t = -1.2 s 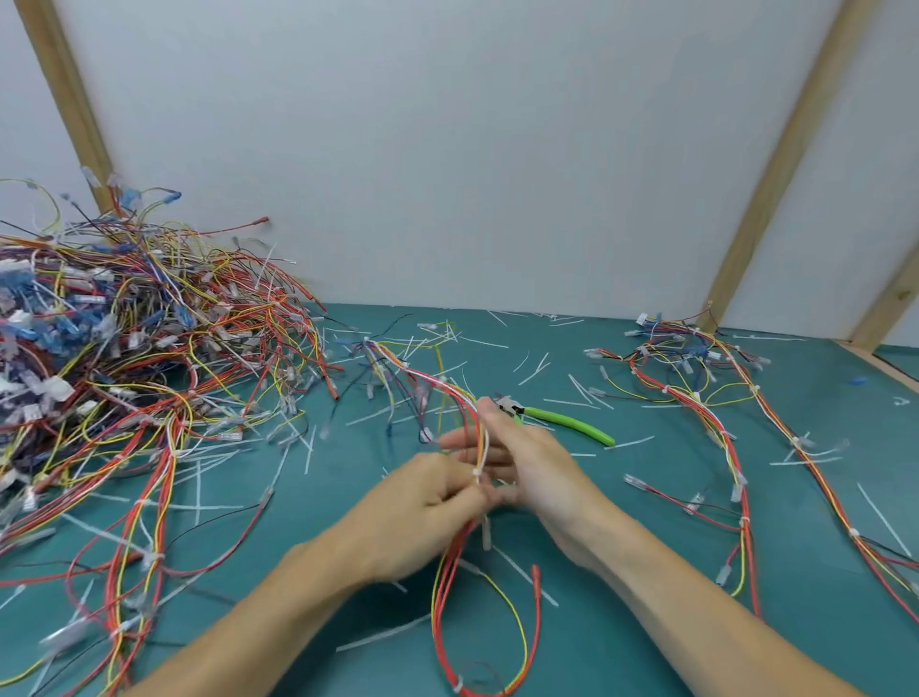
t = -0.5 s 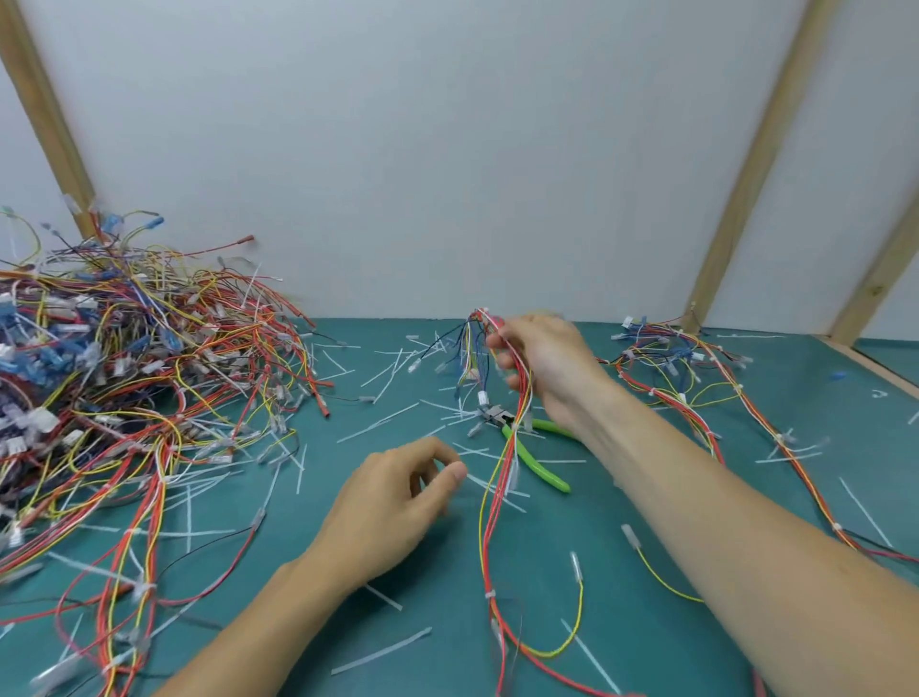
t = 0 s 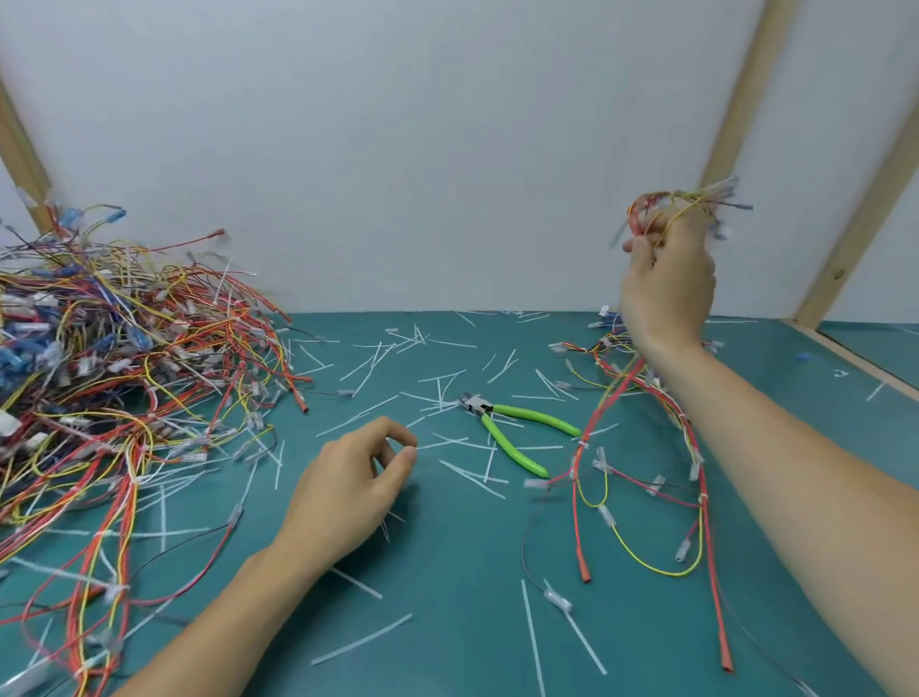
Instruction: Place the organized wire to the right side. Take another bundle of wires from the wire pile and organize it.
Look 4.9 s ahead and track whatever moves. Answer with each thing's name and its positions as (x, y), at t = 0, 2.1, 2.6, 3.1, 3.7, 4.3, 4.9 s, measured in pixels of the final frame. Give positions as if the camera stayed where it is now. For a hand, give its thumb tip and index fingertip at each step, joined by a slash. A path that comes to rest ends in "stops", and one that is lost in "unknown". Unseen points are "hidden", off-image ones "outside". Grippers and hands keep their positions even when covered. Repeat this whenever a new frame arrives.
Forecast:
red and yellow wire bundle with trimmed ties: (600, 412) (603, 373) (603, 373) (603, 373) hidden hidden hidden
red and yellow wire bundle with black lead: (126, 532) (126, 532) (118, 579) (185, 530) (205, 533) (194, 538) (231, 510)
right hand: (650, 245)/(644, 232) (67, 501)/(175, 513) (84, 565)/(131, 535) (279, 427)/(273, 446) (324, 477)/(323, 487) (413, 415)/(390, 412) (405, 417)/(388, 421)

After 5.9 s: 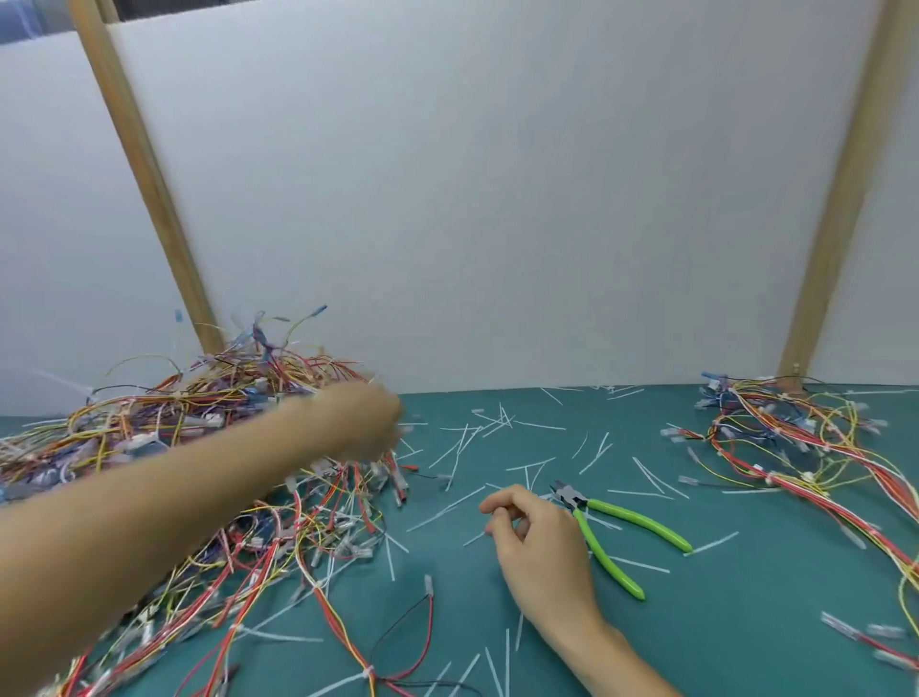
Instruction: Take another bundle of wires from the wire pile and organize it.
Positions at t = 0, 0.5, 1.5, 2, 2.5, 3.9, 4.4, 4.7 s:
wire bundle with blue connectors and long zip ties: hidden hidden hidden hidden hidden (195, 341) (256, 384) (247, 358)
large tangled heap of wires: (194, 446) (157, 476) (197, 490) (113, 498) (195, 495) (135, 522) (83, 546) (100, 531)
left hand: (396, 425)/(374, 428) (337, 462)/(362, 440) (284, 290)/(297, 290) (327, 437)/(342, 434) (209, 387)/(186, 374) (170, 328)/(155, 340) (254, 396)/(245, 395) (184, 406)/(187, 398)
right hand: (499, 512)/(479, 519) (394, 445)/(407, 453) (366, 364)/(401, 347) (442, 486)/(445, 475) (435, 416)/(443, 386) (341, 458)/(321, 463) (269, 393)/(277, 328) (279, 350)/(292, 356)

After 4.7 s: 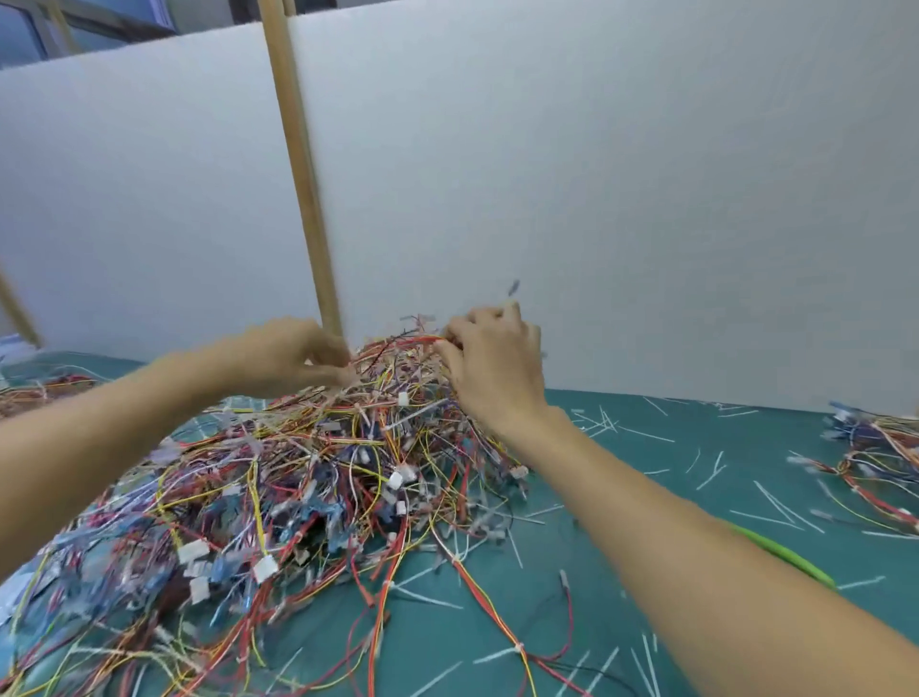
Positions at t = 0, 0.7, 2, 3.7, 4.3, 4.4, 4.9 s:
wire bundle with blue connectors and long zip ties: (409, 342) (403, 303) (596, 381) (729, 531) (666, 544) (675, 543) (724, 515)
large tangled heap of wires: (287, 481) (317, 487) (377, 461) stops
left hand: (359, 380)/(352, 372) (364, 377)/(346, 390) (561, 385)/(544, 394) (686, 462)/(688, 437) (629, 454)/(626, 432) (629, 448)/(626, 425) (637, 465)/(632, 456)
right hand: (440, 338)/(445, 344) (498, 285)/(497, 298) (667, 379)/(663, 379) (717, 472)/(715, 462) (673, 568)/(668, 545) (690, 589)/(676, 586) (826, 460)/(863, 524)

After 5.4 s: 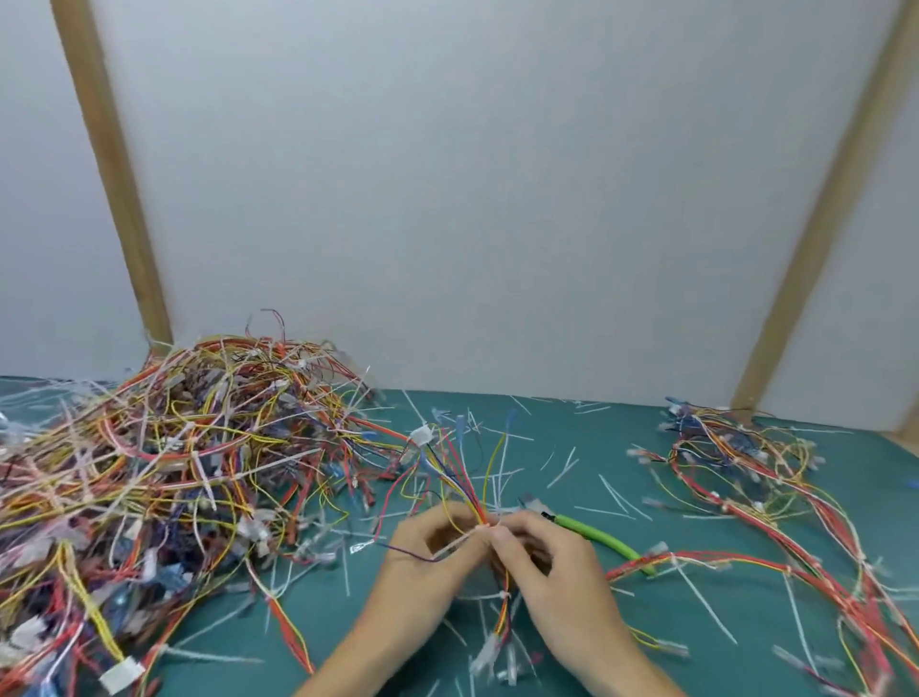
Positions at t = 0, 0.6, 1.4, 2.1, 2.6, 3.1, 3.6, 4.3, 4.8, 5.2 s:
wire bundle with blue connectors and long zip ties: (505, 560) (505, 559) (507, 547) (510, 544) (507, 546) (504, 554) (511, 548) (511, 560) (498, 549) (515, 533)
left hand: (492, 533)/(497, 533) (485, 539)/(492, 521) (474, 533)/(483, 522) (479, 536)/(488, 528) (480, 530)/(490, 524) (476, 527)/(485, 524) (485, 533)/(479, 535) (472, 521)/(471, 527) (441, 502)/(444, 497) (468, 509)/(478, 524)
right hand: (488, 530)/(479, 536) (491, 553)/(495, 553) (499, 535)/(506, 553) (493, 533)/(498, 540) (496, 529)/(498, 540) (487, 535)/(500, 544) (496, 529)/(500, 544) (524, 531)/(508, 553) (490, 553)/(494, 559) (507, 527)/(523, 546)

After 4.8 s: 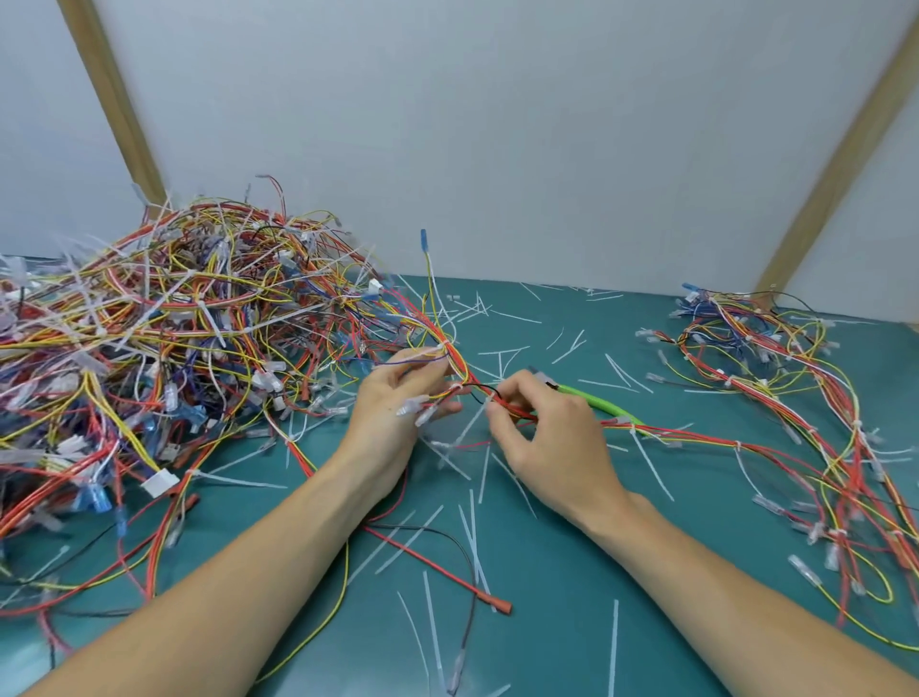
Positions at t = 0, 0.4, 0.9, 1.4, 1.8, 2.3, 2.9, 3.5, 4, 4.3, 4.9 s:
wire bundle with blue connectors and long zip ties: (500, 402) (516, 387) (517, 373) (496, 386) (491, 385) (484, 388) (499, 366) (513, 371) (501, 380) (494, 381) (491, 392)
left hand: (445, 360)/(448, 354) (471, 364)/(480, 376) (450, 406)/(481, 381) (482, 386)/(489, 388) (484, 385)/(489, 387) (453, 354)/(461, 363) (438, 342)/(458, 360) (504, 398)/(514, 401) (497, 394)/(506, 386) (496, 389)/(497, 401) (479, 372)/(478, 385)
right hand: (492, 405)/(495, 411) (509, 383)/(524, 400) (516, 373)/(516, 387) (500, 385)/(493, 401) (504, 388)/(490, 406) (517, 410)/(500, 400) (514, 372)/(506, 390) (517, 372)/(509, 395) (510, 389)/(487, 386) (507, 398)/(478, 376) (518, 385)/(542, 313)

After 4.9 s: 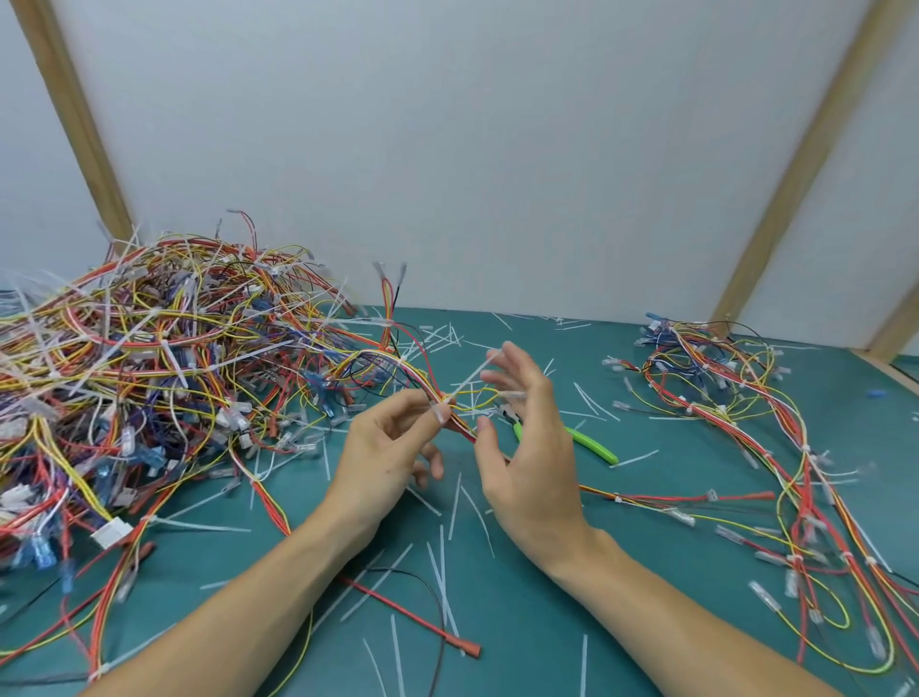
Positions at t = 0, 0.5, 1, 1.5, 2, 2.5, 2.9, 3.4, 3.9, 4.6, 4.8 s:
wire bundle with blue connectors and long zip ties: (459, 425) (445, 420) (447, 428) (468, 416) (469, 425) (460, 420) (433, 411) (424, 424) (425, 398) (442, 425) (457, 425)
left hand: (447, 406)/(446, 419) (407, 382)/(410, 388) (397, 377)/(400, 374) (408, 390)/(415, 383) (469, 427)/(472, 433) (448, 410)/(445, 421) (393, 381)/(394, 389) (372, 375)/(379, 383) (355, 378)/(357, 381) (414, 388)/(413, 396) (464, 416)/(460, 420)
right hand: (485, 418)/(506, 348) (480, 426)/(506, 387) (479, 456)/(486, 468) (493, 430)/(489, 437) (484, 434)/(480, 443) (476, 431)/(480, 432) (491, 424)/(520, 382) (450, 477)/(470, 419) (571, 415)/(578, 365) (632, 333)/(602, 367) (455, 373)/(469, 386)

